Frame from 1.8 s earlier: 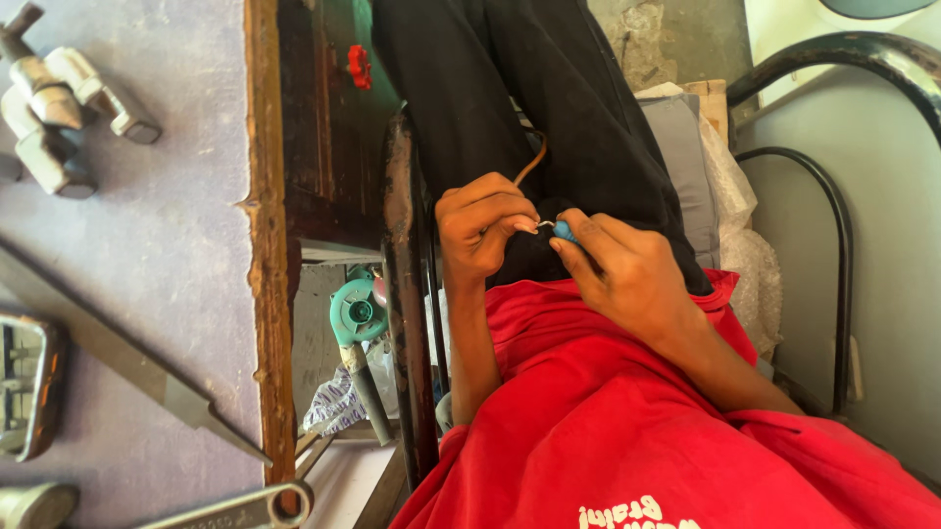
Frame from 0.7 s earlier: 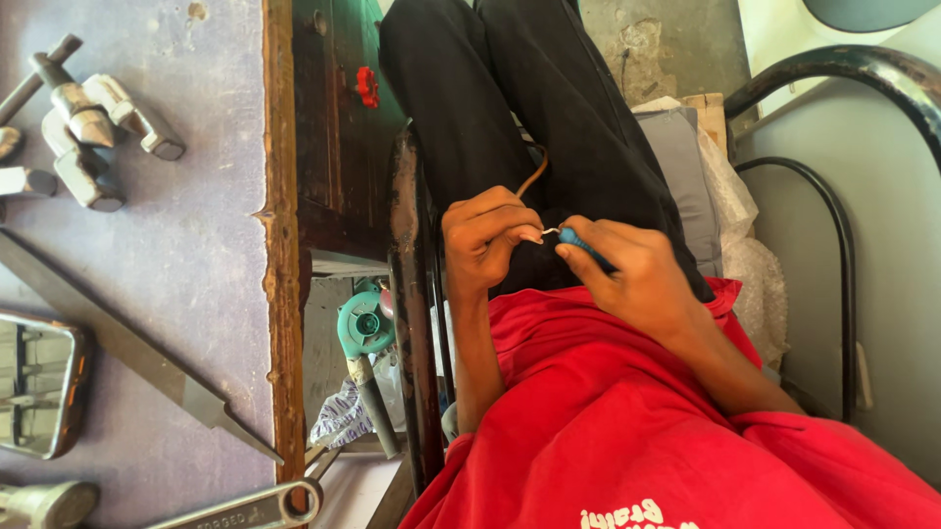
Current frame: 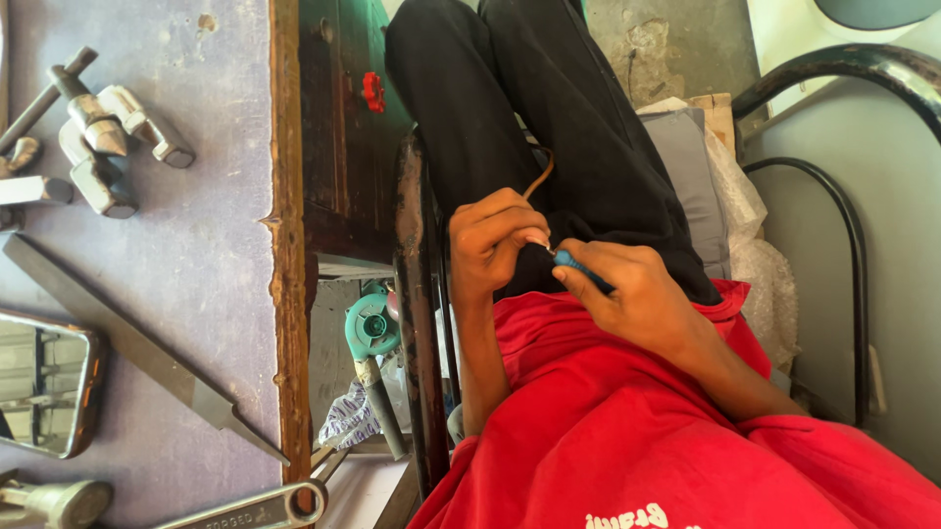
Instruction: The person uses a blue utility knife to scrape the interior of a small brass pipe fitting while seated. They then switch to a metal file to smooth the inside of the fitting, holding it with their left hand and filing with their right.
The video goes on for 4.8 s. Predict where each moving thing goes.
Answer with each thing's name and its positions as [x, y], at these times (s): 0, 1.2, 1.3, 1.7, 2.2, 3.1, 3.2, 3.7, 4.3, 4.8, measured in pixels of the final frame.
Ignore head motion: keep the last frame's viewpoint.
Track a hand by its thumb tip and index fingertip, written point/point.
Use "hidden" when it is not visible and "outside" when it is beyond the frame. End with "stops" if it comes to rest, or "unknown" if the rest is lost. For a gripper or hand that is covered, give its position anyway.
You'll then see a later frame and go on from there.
blue-handled deburring tool: [579, 269] [595, 248] [596, 258] [592, 245] [590, 245] [581, 247] [582, 255] [598, 259] [603, 251] [597, 267]
right hand: [558, 270]/[562, 244] [574, 253]/[570, 234] [577, 263]/[570, 243] [578, 254]/[569, 240] [576, 256]/[564, 241] [568, 256]/[563, 243] [563, 264]/[564, 242] [578, 268]/[574, 245] [582, 267]/[573, 250] [581, 276]/[573, 261]

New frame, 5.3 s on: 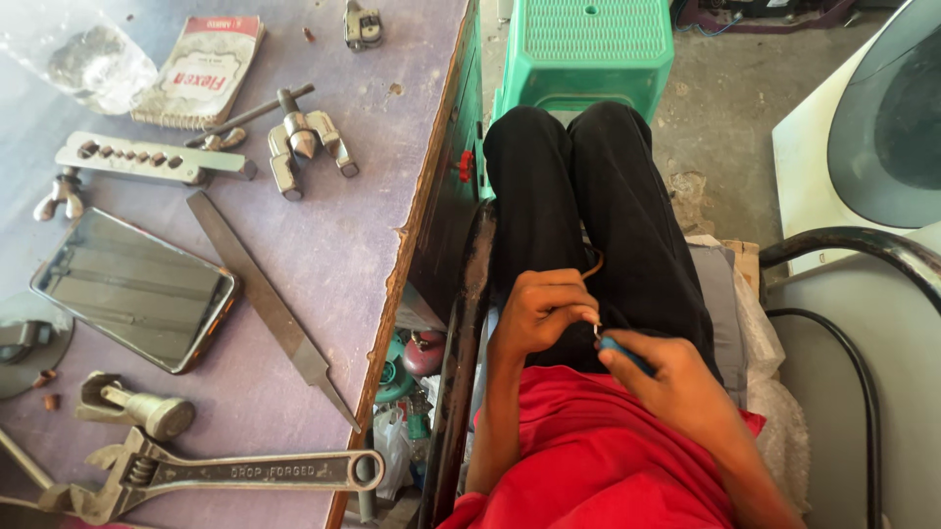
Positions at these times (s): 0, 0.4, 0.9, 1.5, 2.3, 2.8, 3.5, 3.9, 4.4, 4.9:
left hand: [599, 310]/[595, 310] [600, 311]/[594, 308] [599, 308]/[595, 309] [602, 310]/[597, 310] [601, 309]/[598, 309] [602, 313]/[598, 312] [605, 313]/[600, 312] [603, 309]/[600, 311] [601, 304]/[600, 307] [584, 289]/[588, 302]

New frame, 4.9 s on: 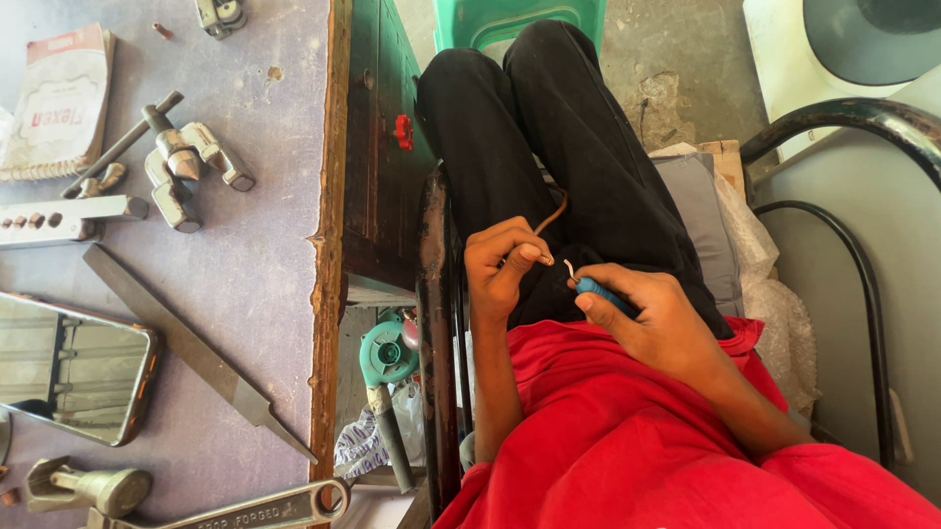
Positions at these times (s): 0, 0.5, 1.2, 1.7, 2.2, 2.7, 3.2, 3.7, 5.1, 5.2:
blue-handled deburring tool: [600, 294] [584, 295] [582, 297] [586, 293] [582, 296] [590, 289] [583, 290] [581, 294] [586, 298] [565, 292]
left hand: [535, 245]/[547, 254] [523, 237]/[540, 262] stops
right hand: [579, 301]/[575, 282] [560, 304]/[562, 274] [557, 307]/[560, 277] [563, 305]/[564, 273] [560, 304]/[563, 274] [568, 295]/[569, 265] [560, 294]/[560, 265] [561, 301]/[559, 272] [566, 303]/[564, 276] [551, 297]/[551, 271]

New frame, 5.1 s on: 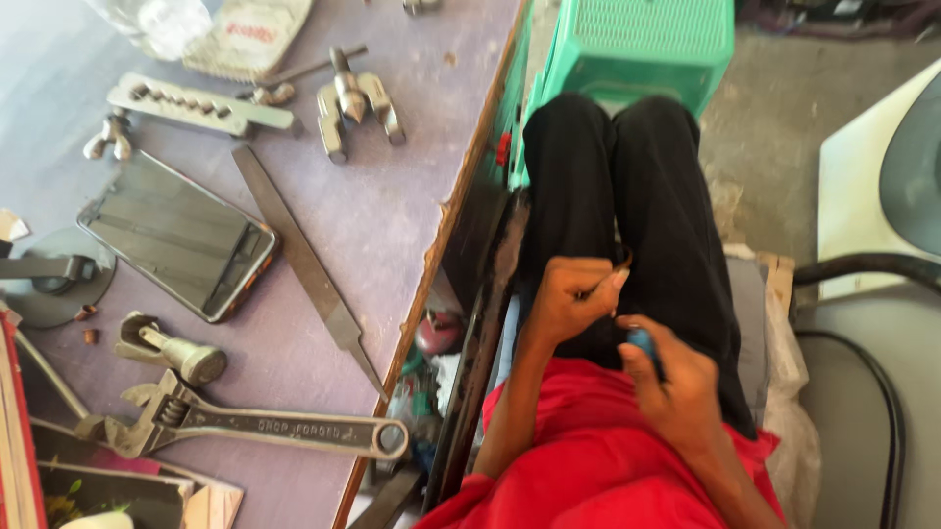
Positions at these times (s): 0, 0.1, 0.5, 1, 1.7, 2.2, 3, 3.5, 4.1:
blue-handled deburring tool: [644, 348] [625, 337] [627, 336] [644, 351] [637, 342] [617, 341] [634, 351] [617, 337] [628, 337]
right hand: [625, 347]/[627, 323] [612, 338]/[616, 315] [611, 334]/[612, 316] [623, 352]/[626, 327] [618, 344]/[624, 319] [602, 339]/[609, 318] [613, 351]/[621, 326] [605, 340]/[615, 321] [613, 340]/[620, 321]

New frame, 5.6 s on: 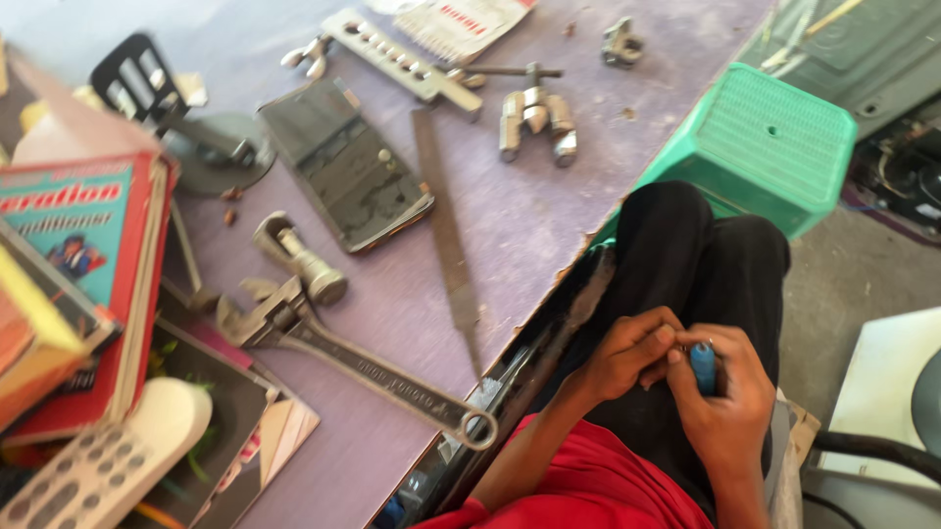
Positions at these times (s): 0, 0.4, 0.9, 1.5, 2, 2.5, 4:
blue-handled deburring tool: [703, 367] [736, 264] [660, 203] [651, 211] [652, 214] [647, 219] [638, 235]
bent copper pipe with brass fitting: [665, 353] [685, 348] hidden hidden hidden hidden hidden
left hand: [664, 331]/[679, 350] [664, 318]/[674, 344] [684, 337]/[677, 368] [668, 327]/[662, 362] [664, 330]/[655, 363] [666, 331]/[656, 364] [677, 338]/[664, 372]
right hand: [674, 347]/[690, 338] [725, 231]/[705, 232] [659, 161]/[649, 173] [645, 195]/[648, 186] [644, 191]/[642, 195] [638, 194]/[633, 198] [627, 212]/[618, 201]

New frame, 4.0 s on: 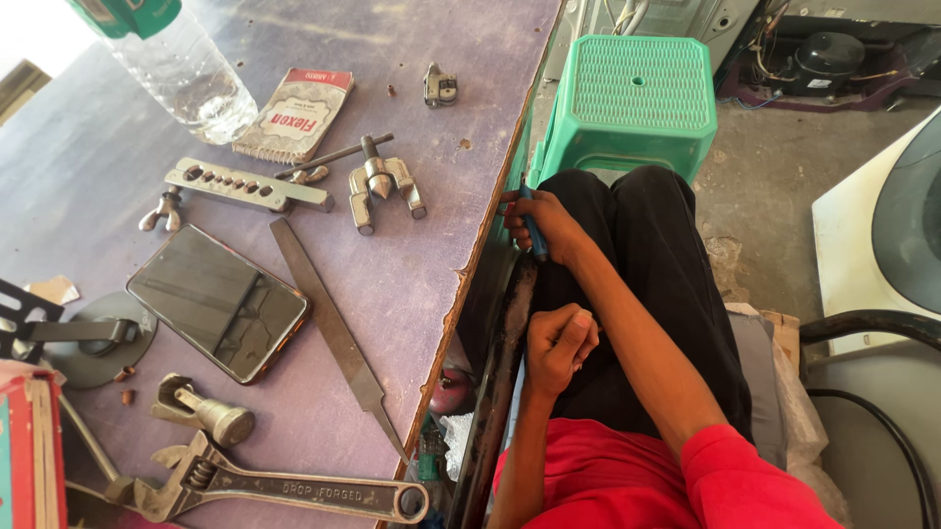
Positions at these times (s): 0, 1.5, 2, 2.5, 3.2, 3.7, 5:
blue-handled deburring tool: [532, 223] [708, 338] [664, 317] [673, 326] [685, 341] [725, 338] [689, 415]
bent copper pipe with brass fitting: hidden [654, 364] [628, 365] [662, 353] [630, 353] [630, 353] [665, 365]
left hand: [580, 314]/[592, 345] [649, 379]/[688, 364] [615, 375]/[634, 377] [660, 356]/[673, 381] [621, 365]/[626, 367] [621, 356]/[640, 369] [659, 386]/[688, 374]
right hand: [512, 209]/[502, 201] [732, 329]/[709, 305] [663, 333]/[645, 341] [647, 341]/[641, 359] [664, 361]/[677, 312] [708, 359]/[730, 347] [666, 424]/[695, 395]

